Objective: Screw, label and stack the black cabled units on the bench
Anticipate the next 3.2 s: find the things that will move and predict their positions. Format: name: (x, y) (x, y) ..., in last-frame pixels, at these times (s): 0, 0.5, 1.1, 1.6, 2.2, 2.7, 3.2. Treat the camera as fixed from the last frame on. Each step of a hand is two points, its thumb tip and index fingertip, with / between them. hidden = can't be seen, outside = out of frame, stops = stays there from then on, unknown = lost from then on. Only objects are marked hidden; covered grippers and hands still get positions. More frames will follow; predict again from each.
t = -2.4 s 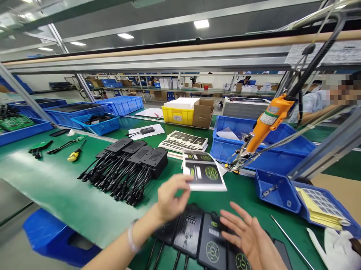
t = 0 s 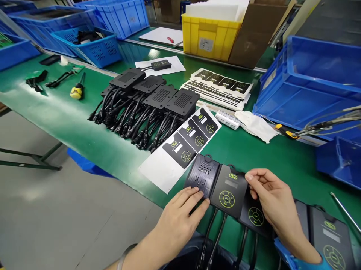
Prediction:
left hand: (200, 209)/(211, 202) (197, 211)/(212, 201) (197, 211)/(212, 201) (197, 211)/(212, 201) (197, 210)/(213, 201) (197, 209)/(213, 201) (170, 158)/(166, 149)
right hand: (246, 174)/(247, 177) (243, 173)/(245, 176) (242, 174)/(243, 176) (241, 173)/(243, 177) (241, 174)/(242, 177) (241, 175)/(243, 170) (241, 186)/(239, 180)

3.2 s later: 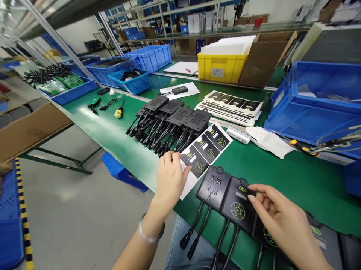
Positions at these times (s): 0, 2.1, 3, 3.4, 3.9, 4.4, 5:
white sheet of black labels: (200, 156) (237, 117) stops
black and green label: hidden outside (206, 183) (205, 181) stops
left hand: (187, 166)/(183, 158) (235, 125)/(231, 117) (198, 203)/(197, 198) (198, 203)/(197, 197) (198, 202)/(199, 196) (197, 202)/(199, 196) (197, 199)/(199, 195)
right hand: (252, 196)/(250, 191) outside (226, 172)/(229, 175) stops

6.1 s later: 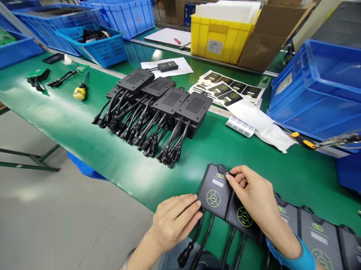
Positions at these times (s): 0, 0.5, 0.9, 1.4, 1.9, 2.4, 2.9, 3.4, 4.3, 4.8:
black cabled unit: (245, 210) (245, 210) (245, 210) (245, 210) (245, 210) (245, 210) (245, 210) (245, 210) (244, 192) (262, 213)
black cabled unit: (320, 240) (320, 240) (320, 240) (320, 240) (320, 240) (320, 240) (320, 240) (320, 240) (291, 229) (285, 223)
black cabled unit: (351, 250) (351, 250) (351, 250) (351, 250) (351, 250) (351, 250) (351, 250) (347, 257) (306, 233) (301, 227)
white work glove: hidden outside outside outside (242, 195) (226, 231) outside outside stops
left hand: (198, 211)/(201, 205) (200, 214)/(203, 207) (206, 212)/(203, 183) (205, 208)/(201, 180) (201, 209)/(195, 177) (199, 209)/(191, 174) (244, 216)/(239, 184) outside outside/(332, 204) (220, 232)/(262, 180)
right hand: (228, 175)/(231, 176) outside outside outside/(333, 248) (225, 236)/(223, 183) (228, 257)/(210, 217) outside outside (300, 263)/(328, 236) (285, 257)/(309, 222)

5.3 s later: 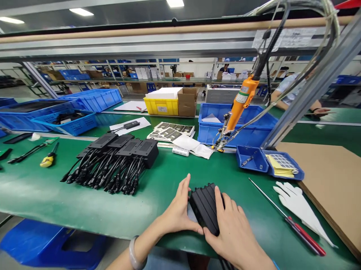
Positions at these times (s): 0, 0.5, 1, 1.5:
black cabled unit: (196, 210) (208, 234) (223, 253) (218, 212)
black cabled unit: (201, 208) (211, 229) (225, 247) (222, 212)
black cabled unit: (206, 207) (214, 224) (230, 240) (227, 210)
black cabled unit: (212, 205) (217, 218) (232, 234) (231, 209)
black cabled unit: (216, 202) (221, 213) (239, 228) (237, 206)
left hand: (207, 236)/(191, 176) (214, 262)/(211, 195) outside/(225, 204) (220, 222)/(207, 198)
right hand: (211, 225)/(215, 189) (220, 243)/(221, 203) (239, 263)/(240, 218) (229, 225)/(236, 195)

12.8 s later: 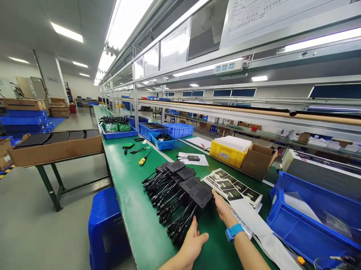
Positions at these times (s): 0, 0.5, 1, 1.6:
stack of black cabled units: (201, 197) (222, 242) outside outside
left hand: (211, 237)/(197, 216) outside/(216, 249) outside outside
right hand: (209, 188)/(207, 187) (245, 255)/(235, 264) outside outside

